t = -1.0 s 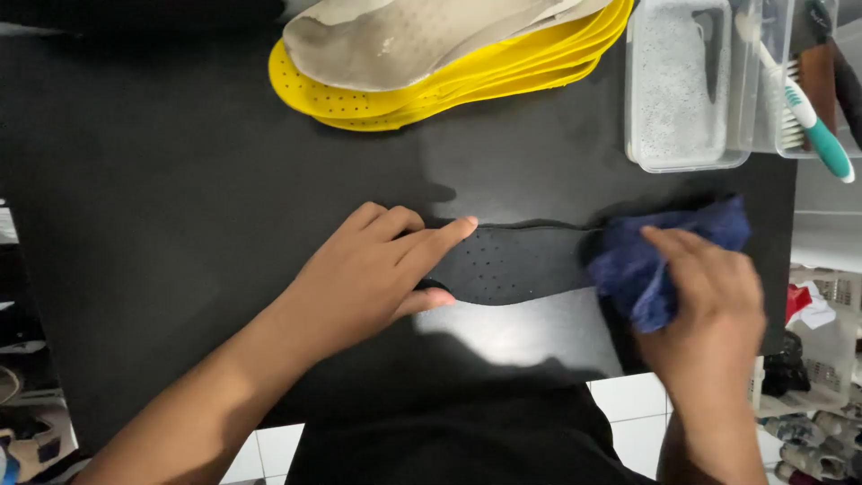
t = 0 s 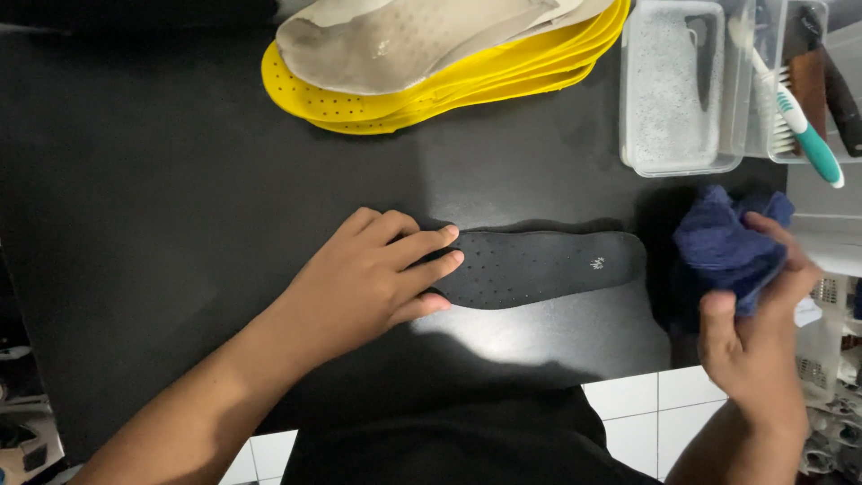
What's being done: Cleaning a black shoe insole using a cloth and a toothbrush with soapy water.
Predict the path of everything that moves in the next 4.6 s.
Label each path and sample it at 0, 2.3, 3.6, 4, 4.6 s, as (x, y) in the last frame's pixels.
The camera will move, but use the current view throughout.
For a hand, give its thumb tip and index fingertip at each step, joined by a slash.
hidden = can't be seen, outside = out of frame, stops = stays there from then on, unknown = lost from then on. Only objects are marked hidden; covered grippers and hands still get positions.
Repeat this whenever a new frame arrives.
black insole: (135, 11) (135, 11) (93, 52) (101, 89) (39, 83)
blue cloth: (730, 247) (750, 238) stops
white and teal toothbrush: (789, 108) (808, 191) hidden hidden hidden
left hand: (448, 301)/(455, 262) (446, 315)/(454, 256) (111, 47)/(124, 65) (194, 131)/(154, 101) (309, 216)/(284, 172)
right hand: (723, 296)/(764, 243) (837, 220)/(829, 219) unknown

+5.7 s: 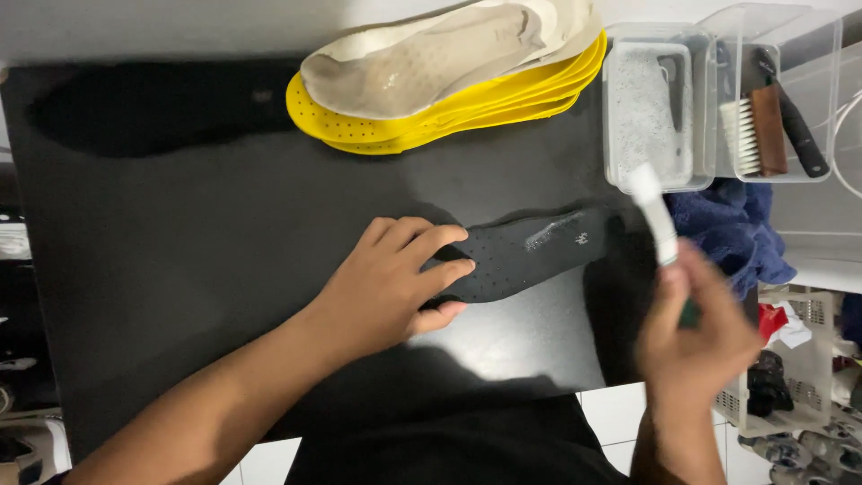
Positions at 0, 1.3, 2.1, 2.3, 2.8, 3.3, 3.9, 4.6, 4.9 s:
black perforated insole: (515, 256) (520, 253) (520, 253) (520, 253) (522, 247) stops
white and teal toothbrush: (667, 253) (660, 216) (657, 214) (658, 213) (666, 224) (560, 280) (551, 286) (489, 299) (499, 282)
stack of yellow and beige insoles: (448, 78) (449, 73) (407, 74) stops
left hand: (458, 303)/(463, 268) (314, 128)/(329, 78) (265, 122)/(287, 85) (286, 179)/(292, 128) (464, 297)/(462, 263) (470, 286)/(466, 221) (470, 282)/(468, 229) (463, 292)/(461, 197) (463, 294)/(455, 189)
right hand: (664, 268)/(675, 245) (664, 240)/(666, 222) (660, 238)/(662, 221) (663, 238)/(662, 220) (673, 249)/(678, 227) (583, 302)/(586, 274) (568, 311)/(570, 283) (509, 319)/(502, 292) (510, 311)/(507, 281)

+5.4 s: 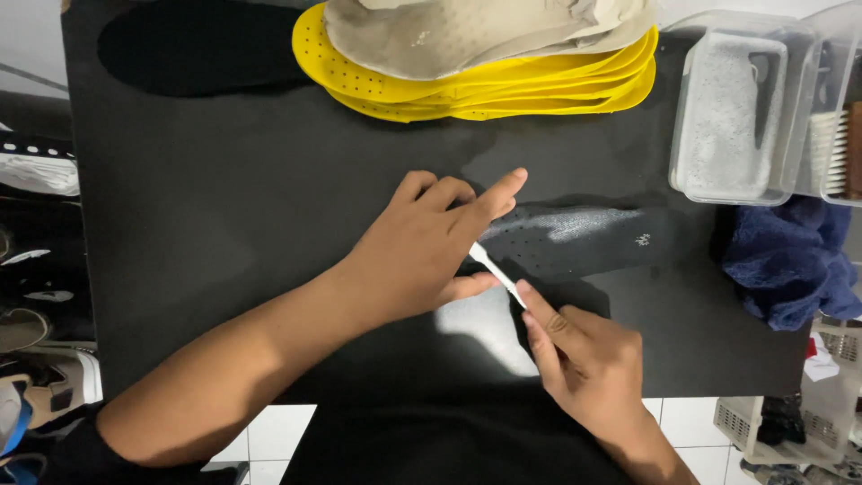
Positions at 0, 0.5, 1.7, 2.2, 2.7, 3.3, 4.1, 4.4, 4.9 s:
white and teal toothbrush: (520, 298) (591, 277) (577, 267) (529, 268) (529, 268) (539, 276) (593, 281) (558, 287) (603, 290)
left hand: (494, 289)/(520, 180) (495, 286)/(516, 176) (484, 278)/(489, 250) (465, 277)/(464, 282) (459, 274)/(457, 298) (472, 267)/(470, 276) (471, 256)/(492, 224) (478, 262)/(489, 216) (478, 258)/(487, 214)
right hand: (538, 313)/(531, 286) (600, 299)/(596, 324) (586, 293)/(586, 272) (537, 293)/(537, 264) (541, 294)/(538, 293) (553, 302)/(554, 274) (595, 308)/(592, 309) (565, 313)/(562, 290) (607, 311)/(600, 291)

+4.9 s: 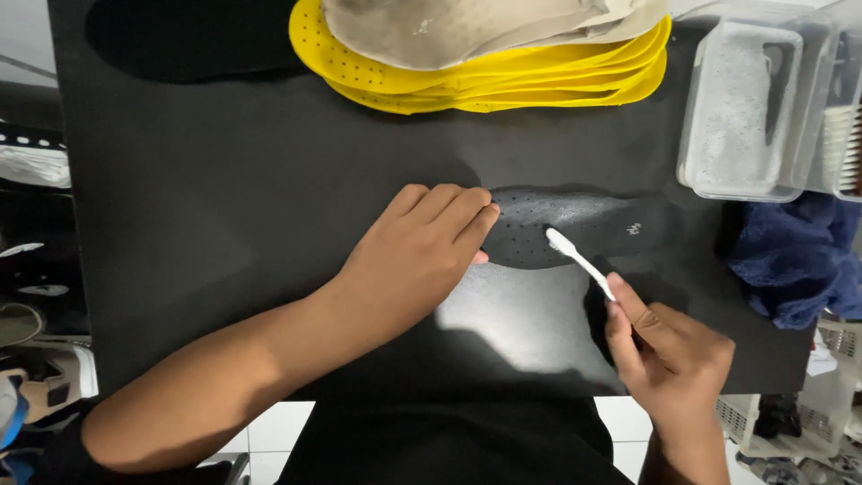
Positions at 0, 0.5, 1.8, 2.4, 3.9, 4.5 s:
white and teal toothbrush: (606, 287) (578, 275) (637, 292) (640, 307) (597, 267) (515, 285)
left hand: (480, 254)/(489, 210) (465, 232)/(501, 225) (453, 234)/(503, 223) (455, 237)/(505, 223) (483, 252)/(508, 211) (484, 266)/(500, 165)
right hand: (609, 308)/(603, 289) (594, 300)/(598, 272) (641, 318)/(657, 292) (646, 335)/(665, 308) (592, 294)/(604, 267) (537, 311)/(533, 290)

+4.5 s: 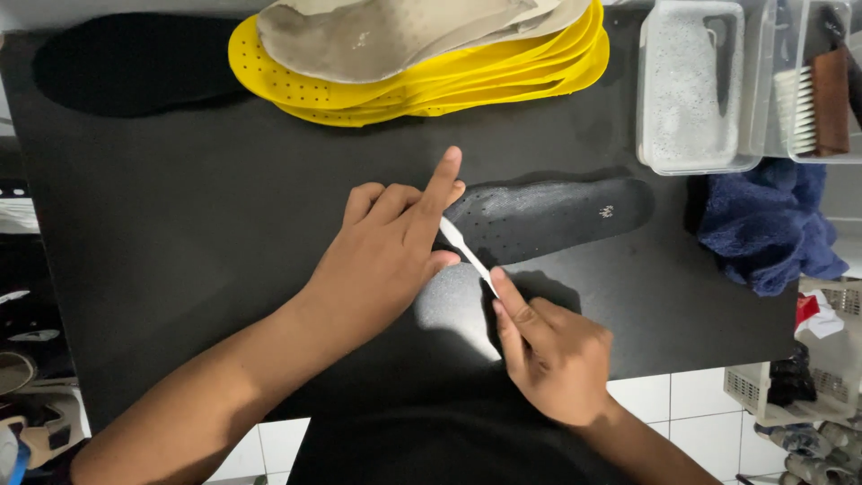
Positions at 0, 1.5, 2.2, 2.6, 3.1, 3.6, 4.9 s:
black perforated insole: (533, 220) (533, 220) (533, 218) (525, 229) (516, 217) stops
white and teal toothbrush: (489, 280) outside (700, 188) (657, 244) (624, 237) (605, 241) (596, 238)
left hand: (457, 265)/(454, 163) (452, 254)/(465, 215) (452, 257)/(464, 215) (465, 274)/(456, 240) (469, 286)/(463, 225) (454, 290)/(462, 225) (457, 287)/(466, 224)
right hand: (513, 304)/(507, 283) outside (706, 230)/(715, 198) (669, 272)/(674, 244) (635, 264)/(637, 240) (606, 273)/(605, 271) (614, 261)/(614, 246)

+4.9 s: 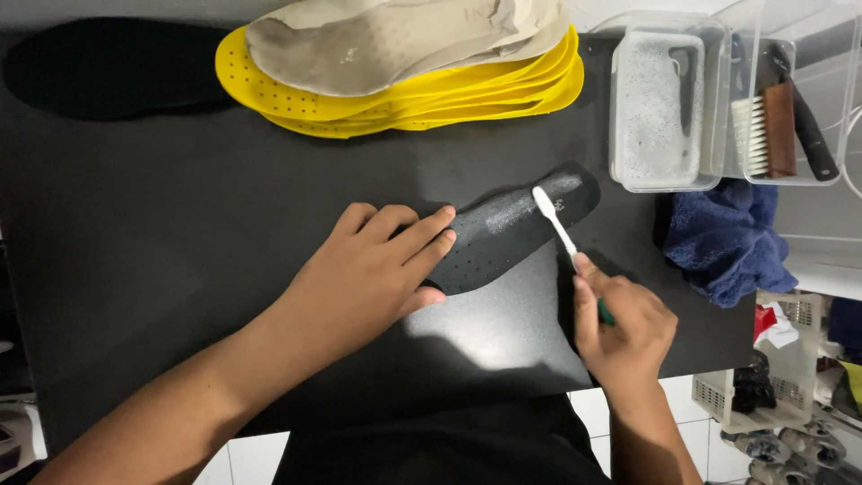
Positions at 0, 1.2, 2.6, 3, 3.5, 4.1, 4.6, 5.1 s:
white and teal toothbrush: (572, 252) (618, 263) (588, 279) (628, 258) (576, 285) (545, 288) (610, 263) (546, 303)
right hand: (589, 274)/(589, 260) (619, 289)/(621, 278) (603, 299)/(607, 294) (621, 283)/(626, 269) (594, 298)/(597, 294) (564, 308)/(560, 299) (608, 288)/(616, 272) (564, 326)/(564, 319)

